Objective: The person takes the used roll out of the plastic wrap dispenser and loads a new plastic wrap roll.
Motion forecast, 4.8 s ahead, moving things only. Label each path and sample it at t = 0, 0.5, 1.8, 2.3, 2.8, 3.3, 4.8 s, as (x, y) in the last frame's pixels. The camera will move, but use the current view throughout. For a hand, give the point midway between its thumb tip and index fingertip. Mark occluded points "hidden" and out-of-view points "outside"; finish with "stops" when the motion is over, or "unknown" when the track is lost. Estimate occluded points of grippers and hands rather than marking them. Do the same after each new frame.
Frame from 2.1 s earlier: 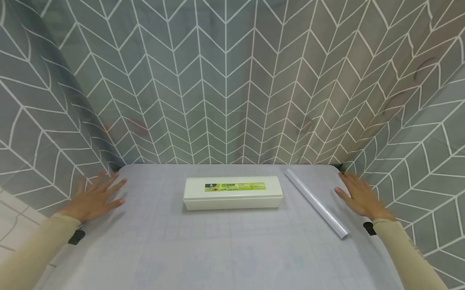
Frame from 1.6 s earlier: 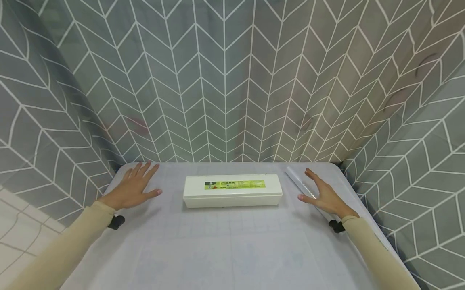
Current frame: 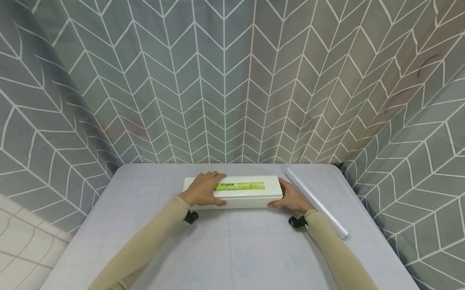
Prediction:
white dispenser lid with green label: (232, 187) (233, 187) (231, 185) (206, 179) (168, 180) (147, 186) (128, 202)
left hand: (224, 191) (224, 191) (221, 189) (195, 186) (159, 189) (139, 196) (118, 212)

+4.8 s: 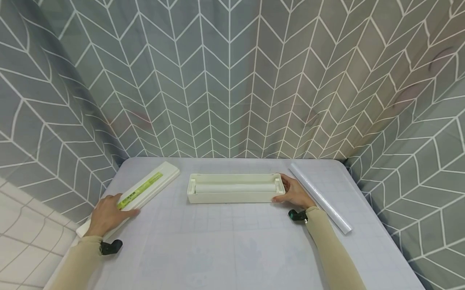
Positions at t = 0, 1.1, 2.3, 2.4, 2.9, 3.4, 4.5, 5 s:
left hand: (124, 205) (126, 206) (165, 192) (173, 191) (189, 186) (193, 188) stops
right hand: (272, 188) (272, 188) (272, 188) (272, 188) (274, 186) (260, 174) (237, 189) (239, 190)

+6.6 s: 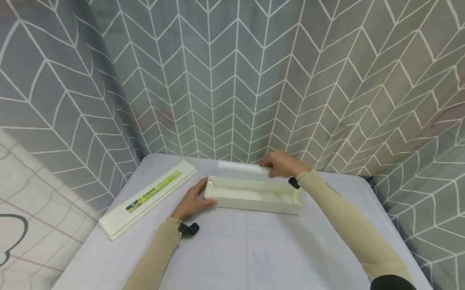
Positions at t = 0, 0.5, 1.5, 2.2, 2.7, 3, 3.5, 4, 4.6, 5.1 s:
right hand: (264, 171) (261, 171) (256, 170) (255, 173) (255, 173) (255, 172) (255, 174) (255, 175) (264, 170) (300, 172)

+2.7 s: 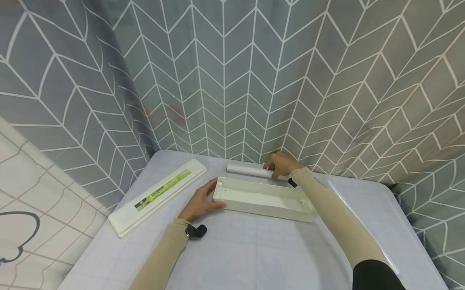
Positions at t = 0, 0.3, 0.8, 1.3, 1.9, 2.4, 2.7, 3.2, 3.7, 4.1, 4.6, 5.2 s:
right hand: (267, 175) (267, 174) (267, 176) (267, 177) (278, 173) (317, 177) (338, 191) (354, 208) (354, 216) (355, 220) stops

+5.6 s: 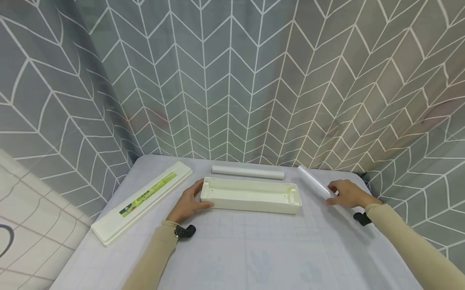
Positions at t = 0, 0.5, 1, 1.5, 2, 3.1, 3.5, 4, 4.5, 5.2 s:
shiny plastic wrap roll: (335, 199) (321, 186) (299, 180) (277, 179) (262, 182) (247, 192) stops
right hand: (329, 200) (311, 187) (291, 184) (272, 184) (257, 186) (242, 196) (243, 199) (245, 199) stops

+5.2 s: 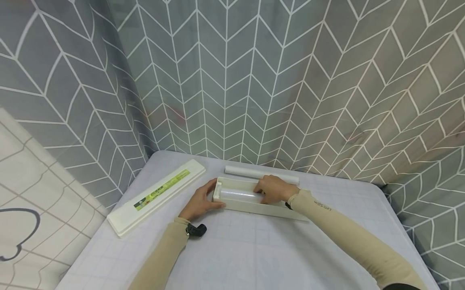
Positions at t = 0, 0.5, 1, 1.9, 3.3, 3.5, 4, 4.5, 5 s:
left hand: (221, 194) (221, 193) (221, 193) (221, 194) (221, 193) (221, 194) (218, 191) (178, 175) (165, 191)
right hand: (261, 202) (260, 202) (258, 200) (300, 193) (302, 206) stops

